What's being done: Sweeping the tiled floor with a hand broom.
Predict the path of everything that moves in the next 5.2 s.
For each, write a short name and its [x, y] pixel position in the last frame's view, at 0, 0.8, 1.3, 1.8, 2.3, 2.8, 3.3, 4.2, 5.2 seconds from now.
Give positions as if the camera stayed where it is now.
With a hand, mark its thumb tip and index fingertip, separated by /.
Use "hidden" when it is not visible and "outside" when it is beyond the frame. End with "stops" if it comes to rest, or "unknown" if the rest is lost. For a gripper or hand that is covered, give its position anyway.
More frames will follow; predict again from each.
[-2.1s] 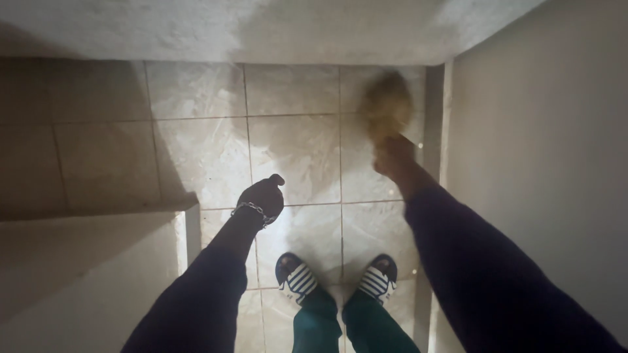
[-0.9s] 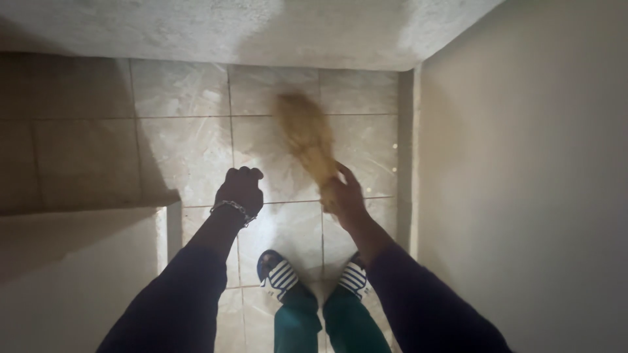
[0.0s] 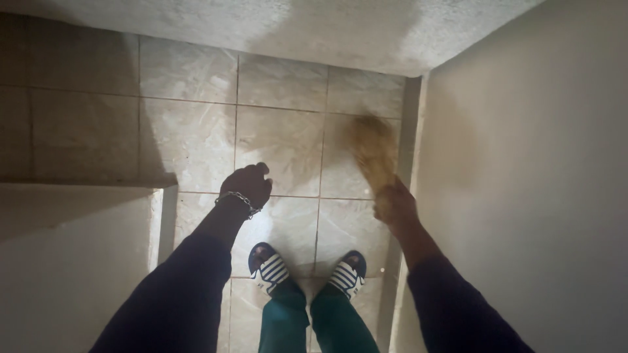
straw hand broom: [376, 159] [360, 127] [272, 140] [357, 192] [268, 160] [299, 175] [225, 346] outside outside
left hand: [270, 181]/[262, 168] [256, 181]/[248, 176] [249, 181]/[241, 181] [244, 179]/[237, 183] [228, 181]/[223, 182] [204, 231]/[195, 213] [149, 318]/[139, 287] [62, 345]/outside outside
right hand: [384, 188]/[378, 183] [378, 159]/[372, 153] [304, 158]/[299, 152] [357, 214]/[348, 211] [295, 210]/[292, 181] [337, 230]/[333, 195] outside/[317, 314] outside outside/[158, 95]

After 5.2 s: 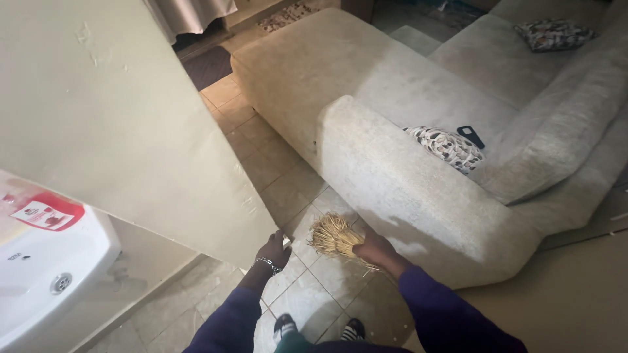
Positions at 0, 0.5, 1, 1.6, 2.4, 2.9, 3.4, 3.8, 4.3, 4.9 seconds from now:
straw hand broom: [341, 239] [329, 235] [307, 242] [323, 234] [302, 266] [285, 276] [283, 266] [282, 277] [266, 293] [290, 261]
left hand: [290, 248]/[281, 233] [270, 243]/[264, 226] [255, 250]/[249, 233] [263, 261]/[251, 251] [254, 313]/[242, 308] [248, 327]/[236, 324] [271, 327]/[263, 333] [281, 315]/[276, 322] [283, 315]/[279, 319] [282, 308]/[279, 313]
right hand: [355, 249]/[364, 225] [339, 244]/[352, 222] [319, 255]/[330, 234] [339, 238]/[338, 222] [316, 264]/[320, 266] [300, 273]/[306, 273] [296, 258]/[286, 245] [295, 269]/[286, 261] [280, 284]/[268, 283] [304, 248]/[299, 248]

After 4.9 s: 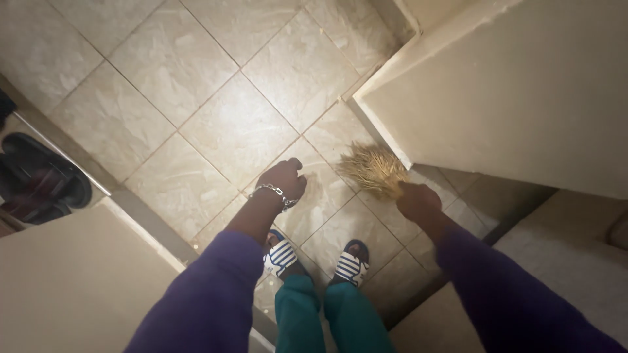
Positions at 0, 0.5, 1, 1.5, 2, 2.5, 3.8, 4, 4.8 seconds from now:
straw hand broom: [378, 173] [342, 119] [372, 162] [360, 190] [329, 150] [399, 210] [371, 153] [401, 193] [402, 192]
left hand: [305, 177]/[297, 167] [296, 176]/[289, 166] [292, 182]/[285, 172] [296, 188]/[289, 179] [309, 195]/[305, 184] [302, 199]/[298, 193] [329, 205]/[323, 197] [327, 207]/[321, 201] [344, 206]/[336, 198]
right hand: [402, 200]/[400, 187] [356, 151]/[357, 138] [382, 192]/[387, 171] [377, 218]/[378, 207] [345, 191]/[344, 167] [407, 233]/[405, 214] [383, 188]/[385, 169] [418, 223]/[419, 211] [417, 214]/[416, 201]

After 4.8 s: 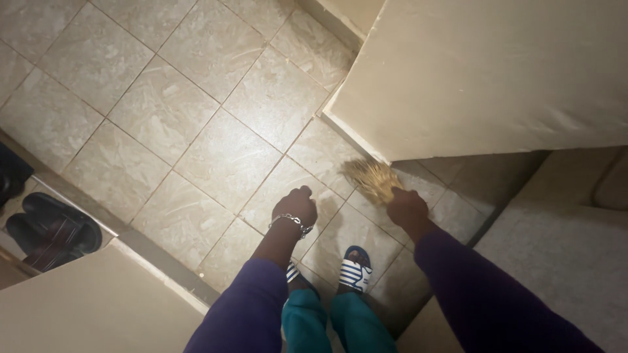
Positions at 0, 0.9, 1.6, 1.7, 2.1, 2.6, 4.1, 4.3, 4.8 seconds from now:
straw hand broom: [376, 182] [445, 198] hidden hidden hidden hidden hidden hidden hidden
left hand: [315, 200]/[309, 194] [360, 135]/[349, 113] unknown
right hand: [392, 200]/[391, 188] [483, 203]/[484, 174] unknown

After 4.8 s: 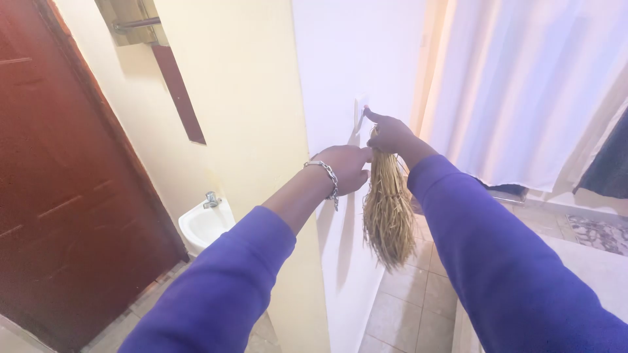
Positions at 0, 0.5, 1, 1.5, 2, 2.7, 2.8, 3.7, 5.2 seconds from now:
straw hand broom: [388, 201] [391, 208] [395, 247] [392, 332] outside outside outside outside outside
left hand: [365, 173]/[371, 160] [362, 174]/[364, 163] [369, 226]/[373, 215] [358, 289]/[365, 280] [337, 334]/[345, 325] outside outside outside outside
right hand: [371, 145]/[366, 106] [376, 157]/[375, 126] [383, 196]/[401, 184] [387, 291]/[400, 269] outside/[397, 342] outside outside outside outside

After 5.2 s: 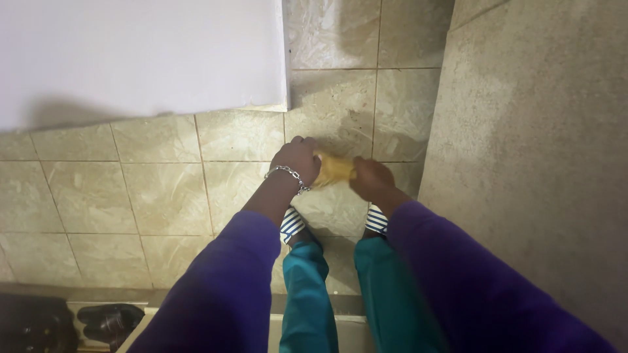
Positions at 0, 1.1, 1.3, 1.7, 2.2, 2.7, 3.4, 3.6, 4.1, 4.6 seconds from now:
straw hand broom: [334, 169] [360, 79] [343, 113] [382, 117] [346, 163] [376, 71] [391, 108] [372, 65] [378, 139] [357, 157]
left hand: [318, 157]/[312, 148] [306, 143]/[302, 136] [310, 138]/[307, 130] [311, 140]/[307, 133] [304, 137]/[308, 124] [306, 144]/[308, 133] [301, 146]/[305, 134] [307, 139]/[311, 127] [309, 138]/[314, 128] [313, 142]/[317, 131]
right hand: [350, 182]/[353, 170] [393, 102]/[391, 86] [380, 132]/[376, 110] [404, 126]/[409, 111] [380, 170]/[378, 157] [407, 105]/[406, 88] [406, 122]/[411, 111] [406, 108]/[407, 84] [399, 146]/[403, 135] [391, 159]/[387, 142]

